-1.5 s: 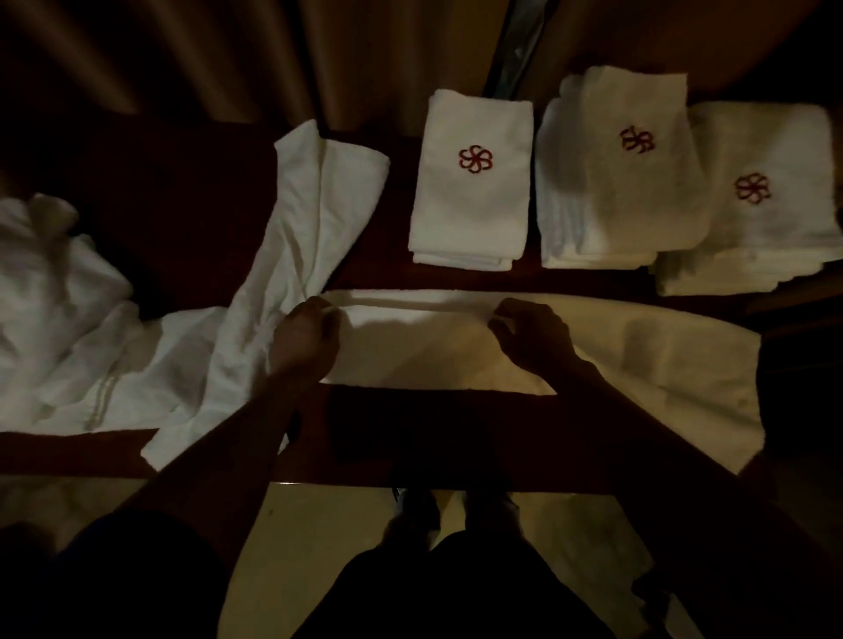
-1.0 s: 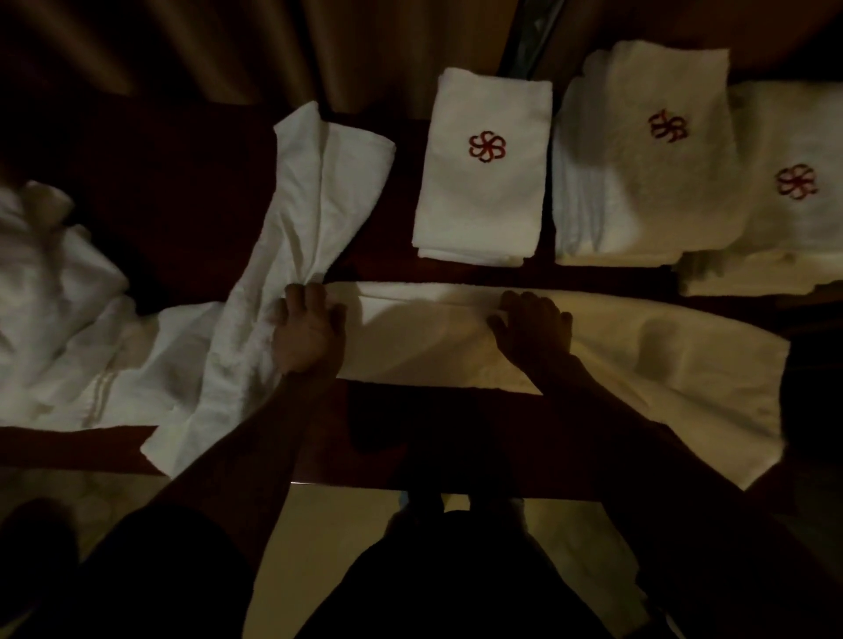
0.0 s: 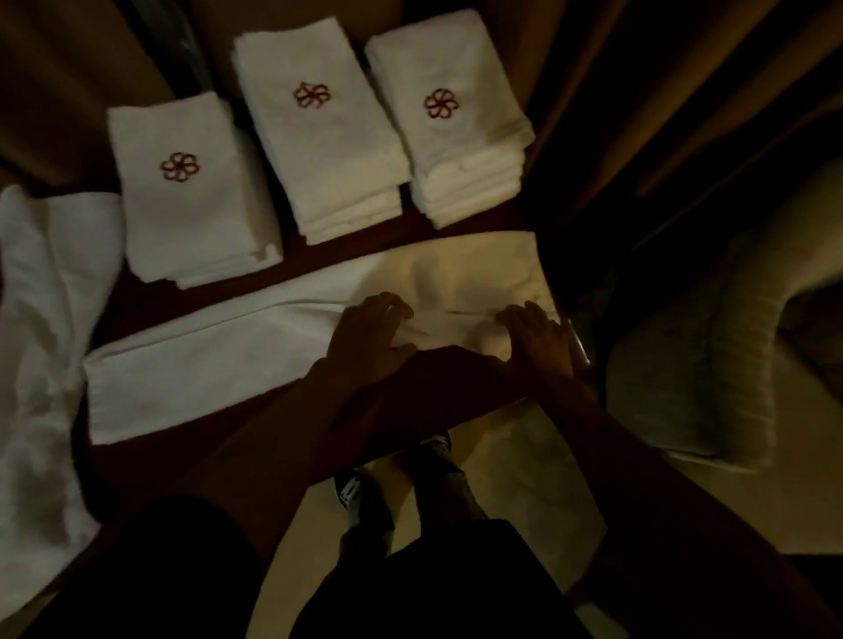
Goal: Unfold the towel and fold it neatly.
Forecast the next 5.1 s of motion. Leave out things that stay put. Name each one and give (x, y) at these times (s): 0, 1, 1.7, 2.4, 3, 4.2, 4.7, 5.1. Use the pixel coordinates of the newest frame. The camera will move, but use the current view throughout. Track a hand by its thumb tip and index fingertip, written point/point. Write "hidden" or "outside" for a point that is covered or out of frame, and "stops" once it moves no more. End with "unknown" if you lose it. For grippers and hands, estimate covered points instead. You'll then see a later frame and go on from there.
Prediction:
white towel with red flower logo: (340, 320) (356, 315) (362, 308) (350, 305) (368, 289) (303, 331) (258, 343) (260, 348)
left hand: (413, 352)/(406, 319) (434, 334)/(427, 323) (422, 262)/(415, 261) (439, 268)/(442, 252) (518, 243)/(511, 231) (432, 237)/(426, 228) (283, 285)/(288, 265) (269, 288)/(283, 264)
right hand: (485, 356)/(500, 319) (545, 361)/(530, 325) (562, 231)/(560, 225) (531, 244)/(550, 230) (543, 279)/(551, 298) (474, 292)/(487, 286) (319, 357)/(333, 340) (301, 376)/(314, 351)

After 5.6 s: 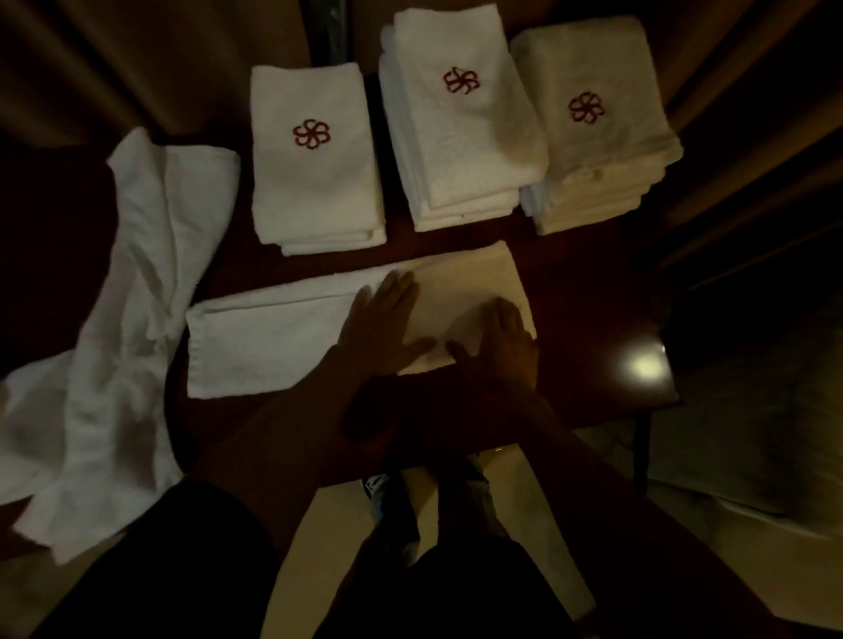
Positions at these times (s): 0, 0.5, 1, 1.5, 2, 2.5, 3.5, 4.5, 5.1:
white towel with red flower logo: (362, 323) (381, 315) (373, 320) (371, 320) (372, 320) (450, 302) (497, 286) (487, 302) (460, 345)
left hand: (434, 337)/(415, 283) (414, 317)/(389, 268) (221, 354)/(197, 321) (220, 343)/(202, 319) (218, 302)/(207, 294) (377, 234)/(367, 230) (534, 234)/(530, 229) (487, 292)/(454, 255) (449, 344)/(409, 318)
right hand: (448, 343)/(489, 301) (431, 326)/(458, 282) (267, 399)/(270, 371) (246, 412)/(251, 396) (259, 367)/(272, 371) (387, 329)/(405, 328) (562, 299)/(574, 287) (528, 304)/(557, 266) (485, 337)/(499, 326)

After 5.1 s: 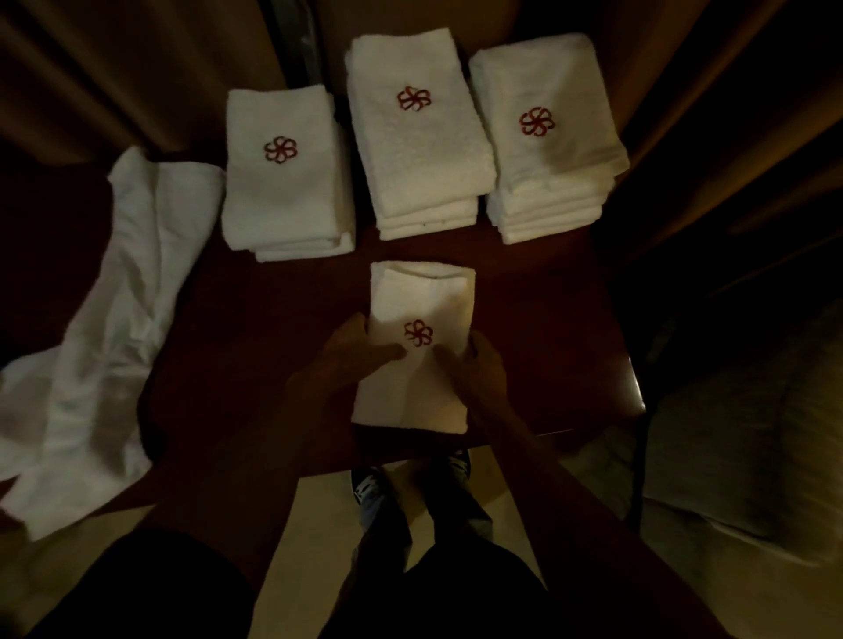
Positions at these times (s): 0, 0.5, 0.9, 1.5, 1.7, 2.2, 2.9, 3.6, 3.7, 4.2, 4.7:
white towel with red flower logo: (416, 348) (381, 340) (317, 293) (229, 194) (231, 151) (252, 140) (269, 155) stops
white towel with red flower logo: (121, 329) (121, 329) (121, 329) (121, 329) (121, 329) (121, 329) (121, 329) (121, 329) (121, 329) (127, 336) (165, 337)
left hand: (405, 347)/(372, 322) (365, 345)/(335, 317) (302, 292)/(263, 261) (210, 188)/(173, 138) (212, 147)/(177, 101) (236, 140)/(208, 105) (261, 156)/(229, 118) (112, 243)/(89, 215) (90, 290)/(77, 266) (101, 418)/(55, 397) (123, 381)/(123, 390)
right hand: (436, 340)/(455, 331) (398, 339)/(433, 310) (349, 298)/(384, 233) (266, 190)/(267, 146) (264, 149)/(267, 110) (284, 131)/(288, 98) (288, 144)/(316, 112) (107, 212)/(102, 185) (93, 265)/(82, 244) (95, 414)/(94, 386) (109, 399)/(139, 352)

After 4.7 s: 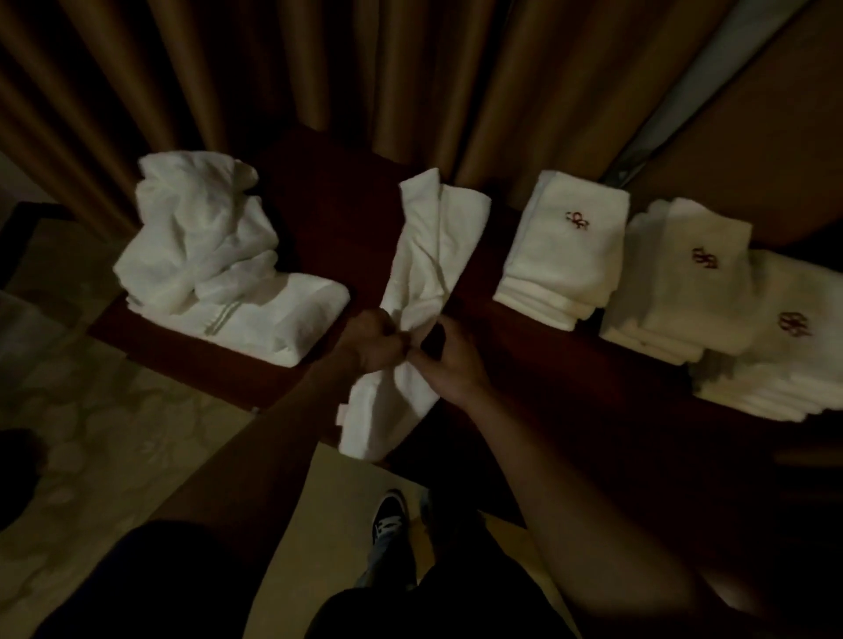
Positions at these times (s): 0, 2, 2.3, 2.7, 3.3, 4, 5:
white towel with red flower logo: (408, 316) (542, 432) (541, 431) (534, 430) (548, 444) (553, 461) (556, 436)
left hand: (406, 338)/(395, 343) (528, 429)/(499, 421) (510, 454)/(519, 391) (504, 458)/(503, 382) (532, 461)/(552, 411) (530, 418)/(518, 414) (556, 414)/(548, 382)
right hand: (401, 347)/(421, 323) (659, 490)/(671, 479) (646, 514)/(691, 477) (643, 528)/(702, 505) (672, 554)/(708, 528) (730, 535)/(723, 535) (676, 478)/(710, 459)

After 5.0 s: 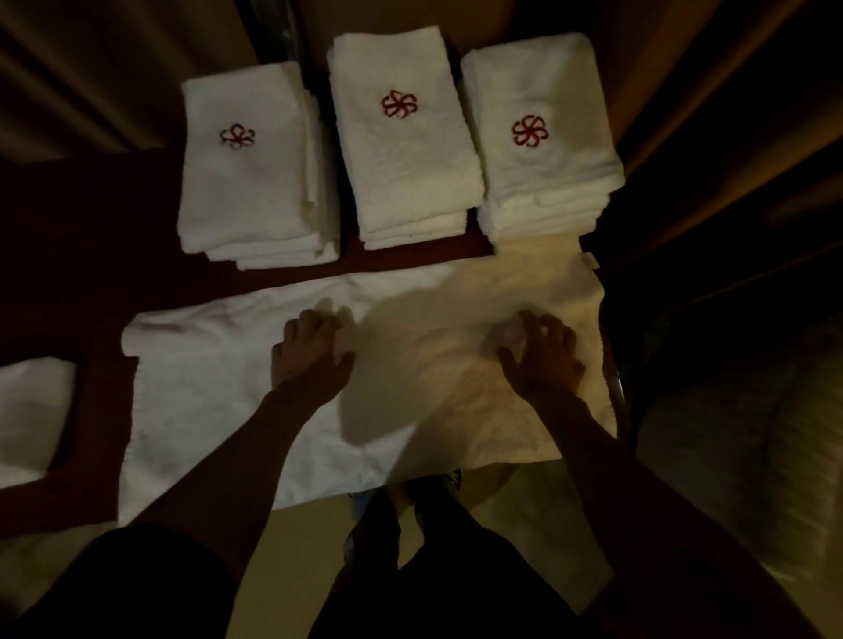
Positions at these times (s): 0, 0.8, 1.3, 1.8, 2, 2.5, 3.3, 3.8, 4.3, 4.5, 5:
white towel with red flower logo: (371, 375) (378, 381) (376, 377) (365, 375) (362, 374) (352, 370) (338, 381) (341, 404) (355, 402) (358, 397) (347, 383)
left hand: (351, 360)/(333, 330) (346, 390)/(312, 349) (321, 392)/(270, 351) (285, 372)/(254, 342) (208, 350)/(190, 346) (139, 308)/(120, 294) (135, 314)/(124, 286) (123, 384)/(123, 371) (191, 384)/(182, 354) (234, 394)/(197, 350) (222, 373)/(180, 324)
right hand: (499, 351)/(526, 314) (493, 372)/(534, 329) (439, 370)/(478, 309) (437, 353)/(469, 307) (421, 323)/(441, 315) (274, 313)/(287, 302) (312, 297)/(319, 287) (322, 364)/(324, 358) (308, 379)/(330, 350) (307, 393)/(333, 342) (288, 362)/(317, 307)

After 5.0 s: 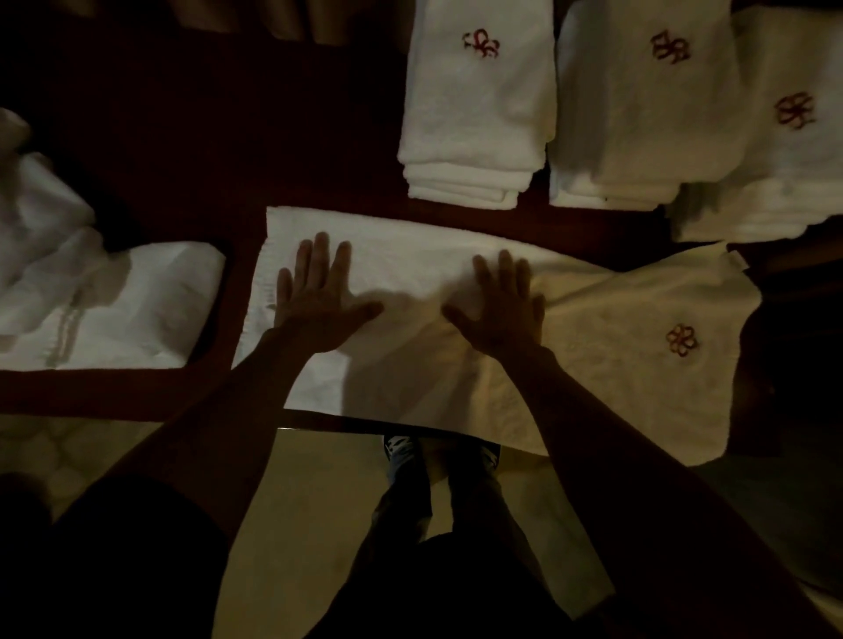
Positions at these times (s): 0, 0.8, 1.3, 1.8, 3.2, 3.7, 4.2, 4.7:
white towel with red flower logo: (498, 340) (491, 343) (506, 340) (528, 331) (502, 335) (509, 341) (512, 345) (508, 336)
left hand: (383, 300)/(341, 240) (610, 312)/(589, 262) (638, 295)/(620, 258) (656, 284)/(663, 267) (551, 325)/(548, 290) (536, 337)/(528, 328) (471, 316)/(439, 291) (459, 327)/(422, 272)
right hand: (444, 305)/(482, 254) (675, 320)/(732, 292) (714, 301)/(749, 287) (737, 270)/(741, 272) (742, 363)/(752, 359) (726, 376)/(756, 358) (641, 352)/(682, 320) (629, 353)/(681, 306)

